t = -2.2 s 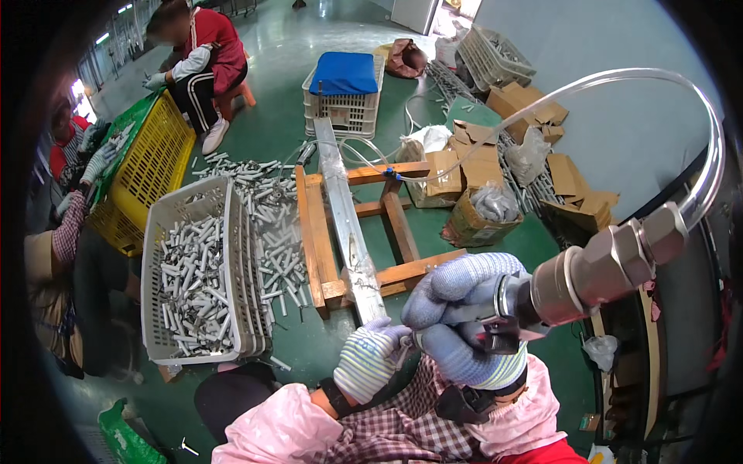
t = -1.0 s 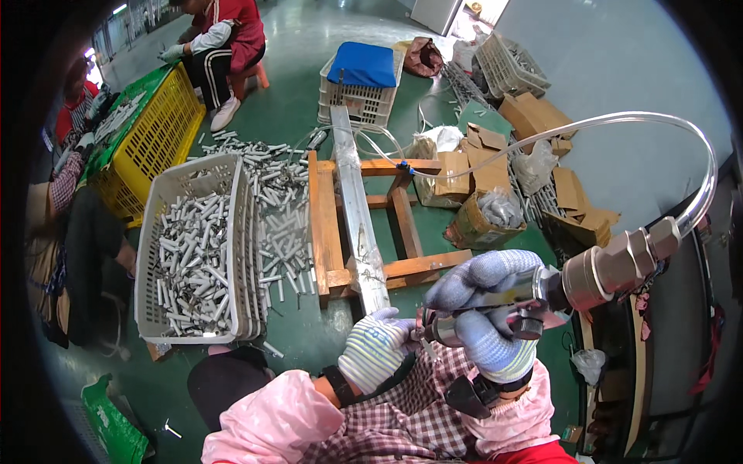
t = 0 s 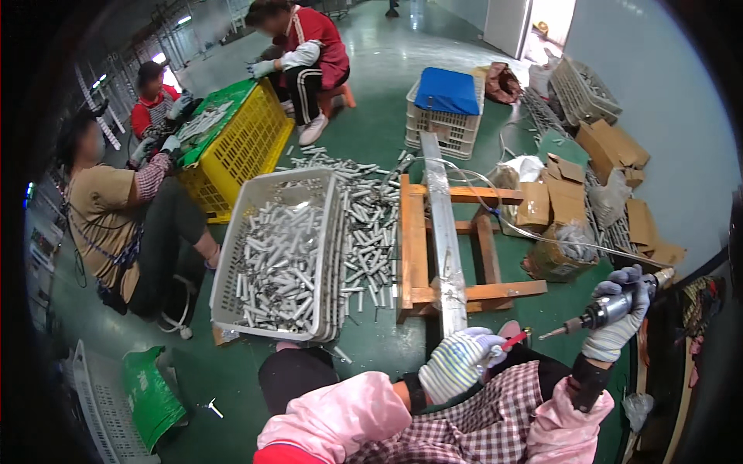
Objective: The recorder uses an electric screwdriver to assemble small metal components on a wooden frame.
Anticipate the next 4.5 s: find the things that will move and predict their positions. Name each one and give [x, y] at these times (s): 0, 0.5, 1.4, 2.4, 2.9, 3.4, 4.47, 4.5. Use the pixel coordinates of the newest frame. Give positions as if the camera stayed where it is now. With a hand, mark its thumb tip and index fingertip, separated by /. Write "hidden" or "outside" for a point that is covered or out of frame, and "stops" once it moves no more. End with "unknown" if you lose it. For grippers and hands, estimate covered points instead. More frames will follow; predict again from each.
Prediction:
pneumatic screwdriver with air hose: [606, 311] [580, 306] [570, 301] [553, 306] [569, 313] [572, 310] [604, 321] [612, 323]
small metal lever component: [511, 341] [423, 302] hidden hidden hidden hidden hidden hidden
small metal lever component: hidden hidden hidden hidden hidden [355, 299] [471, 350] [474, 349]
left hand: [502, 357]/[503, 339] [420, 293]/[438, 323] [378, 319]/[376, 321] [355, 308]/[356, 303] [386, 311]/[386, 312] [360, 297]/[358, 294] [480, 358]/[485, 346] [483, 357]/[487, 345]
right hand: [641, 287]/[639, 267] [609, 278]/[603, 259] [594, 274]/[587, 258] [579, 267]/[567, 249] [595, 279]/[585, 266] [601, 280]/[593, 266] [630, 302]/[634, 272] [632, 309]/[639, 274]

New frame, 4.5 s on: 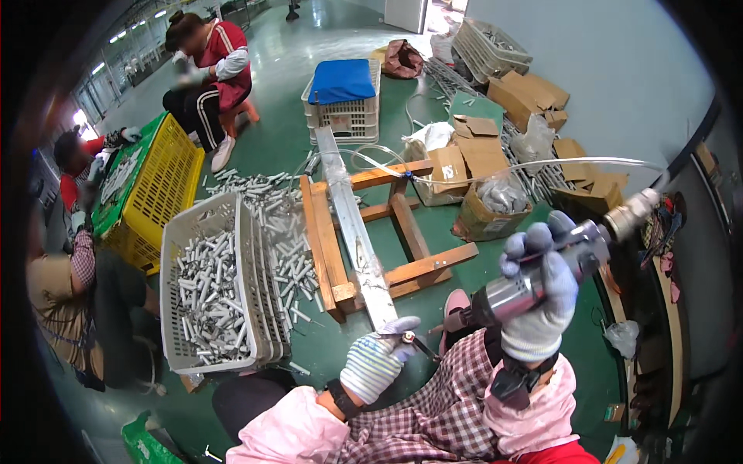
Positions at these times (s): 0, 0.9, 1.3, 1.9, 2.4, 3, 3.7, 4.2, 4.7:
pneumatic screwdriver with air hose: [534, 282] [502, 308] [487, 303] [484, 304] [480, 312] [484, 317] [472, 301] [464, 305] [478, 302]
small metal lever component: [403, 336] [408, 337] [410, 338] [414, 330] [412, 340] [417, 343] [416, 341] [420, 341] [422, 336]
right hand: [555, 262]/[557, 216] [441, 331]/[475, 254] [410, 327]/[433, 258] [411, 319]/[429, 269] [404, 325]/[425, 274] [394, 329]/[412, 268] [390, 314]/[405, 270] [390, 326]/[404, 273] [405, 319]/[419, 274]

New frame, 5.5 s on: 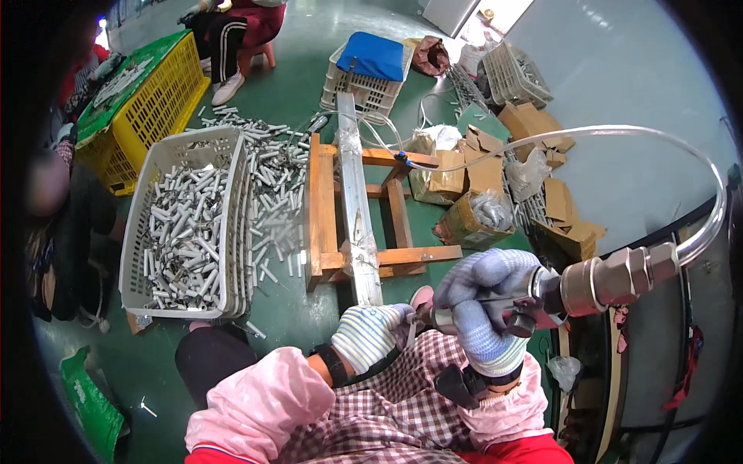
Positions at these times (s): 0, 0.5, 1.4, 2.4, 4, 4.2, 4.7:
pneumatic screwdriver with air hose: [528, 302] [531, 291] [520, 302] [515, 305] [523, 294] [520, 284] [519, 282]
right hand: [446, 309]/[469, 269] [457, 302]/[479, 263] [429, 304]/[446, 279] [430, 310]/[450, 284] [456, 320]/[473, 260] [467, 314]/[468, 252] [464, 314]/[462, 270]

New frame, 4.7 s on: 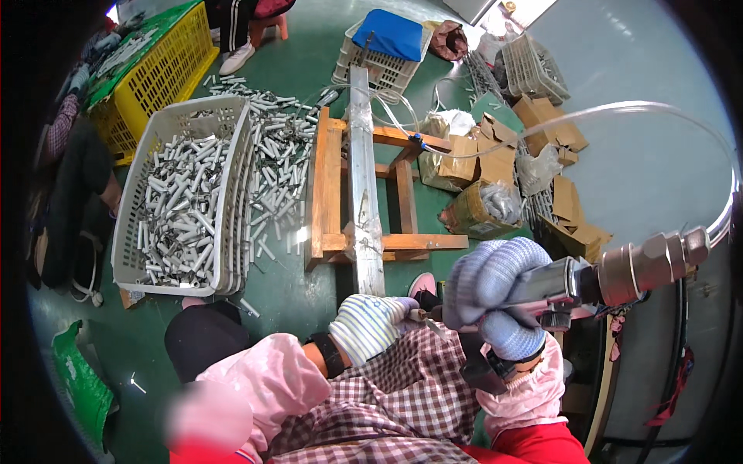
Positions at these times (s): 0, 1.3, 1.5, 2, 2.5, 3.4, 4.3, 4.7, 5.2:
pneumatic screwdriver with air hose: [546, 292] [540, 295] [546, 293] [552, 307] [548, 301] [554, 275] [523, 265] [515, 262] [503, 261]
small metal lever component: [423, 318] [420, 312] [417, 316] [422, 311] [421, 309] [428, 304] [296, 222] hidden hidden
left hand: [414, 324]/[418, 311] [413, 322]/[416, 305] [412, 323]/[417, 309] [412, 317]/[418, 305] [411, 318]/[415, 307] [435, 313]/[429, 300] [258, 200]/[282, 200] [321, 319]/[309, 315] [309, 332]/[301, 326]
right hand: [482, 321]/[485, 272] [477, 322]/[488, 258] [465, 313]/[480, 279] [500, 324]/[518, 252] [485, 319]/[508, 279] [570, 260]/[571, 230] [542, 240]/[531, 223] [535, 239]/[522, 225] [538, 236]/[518, 221]

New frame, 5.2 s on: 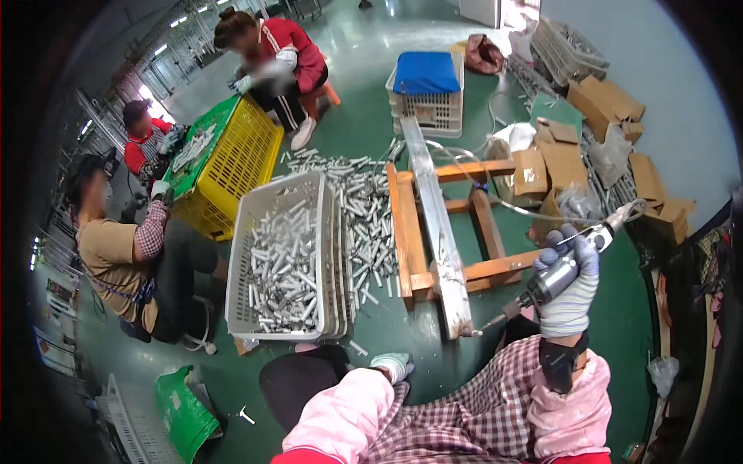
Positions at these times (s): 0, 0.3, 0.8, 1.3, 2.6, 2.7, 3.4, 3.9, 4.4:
pneumatic screwdriver with air hose: [560, 273] [557, 277] [548, 284] [558, 283] [584, 279] [582, 279] [617, 290] [607, 304] [593, 301]
small metal lever component: hidden hidden hidden hidden [479, 332] [456, 334] [481, 335] stops
left hand: [414, 365]/[407, 361] [403, 350]/[395, 349] [385, 309]/[384, 307] [383, 307]/[381, 308] [488, 340]/[490, 326] [483, 338]/[485, 323] [486, 340]/[490, 331] [486, 342]/[488, 330] [484, 342]/[482, 331]
right hand: [587, 239]/[569, 229] [582, 241]/[564, 231] [575, 244]/[554, 233] [582, 243]/[562, 235] [608, 249]/[599, 231] [609, 249]/[599, 232] [648, 268]/[645, 226] [580, 312]/[597, 253] [564, 304]/[583, 256]

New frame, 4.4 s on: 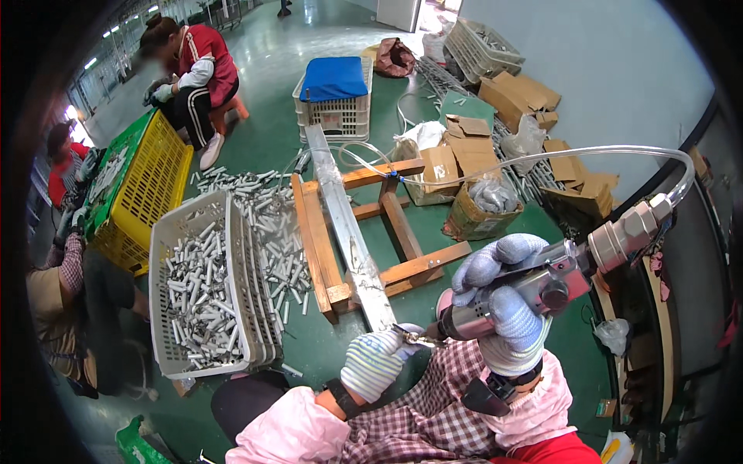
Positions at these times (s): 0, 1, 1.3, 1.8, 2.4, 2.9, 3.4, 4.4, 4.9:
pneumatic screwdriver with air hose: [528, 290] [514, 318] [510, 315] [536, 262] [504, 259] [494, 263] [488, 260] [469, 274] [465, 275]
small metal lever component: [412, 338] [420, 342] [422, 345] [422, 339] [304, 291] [255, 313] hidden hidden hidden
left hand: [413, 345]/[409, 334] [414, 341]/[413, 332] [414, 344]/[414, 334] [417, 341]/[419, 329] [282, 285]/[330, 283] [216, 311]/[245, 301] [358, 358]/[348, 354] [300, 325]/[288, 318] [312, 331]/[307, 328]
right hand: [496, 300]/[508, 243] [427, 346]/[439, 302] [433, 349]/[444, 296] [553, 241]/[549, 208] [522, 227]/[514, 210] [510, 231]/[499, 216] [503, 228]/[494, 212] [486, 235]/[471, 222] [480, 231]/[468, 220]

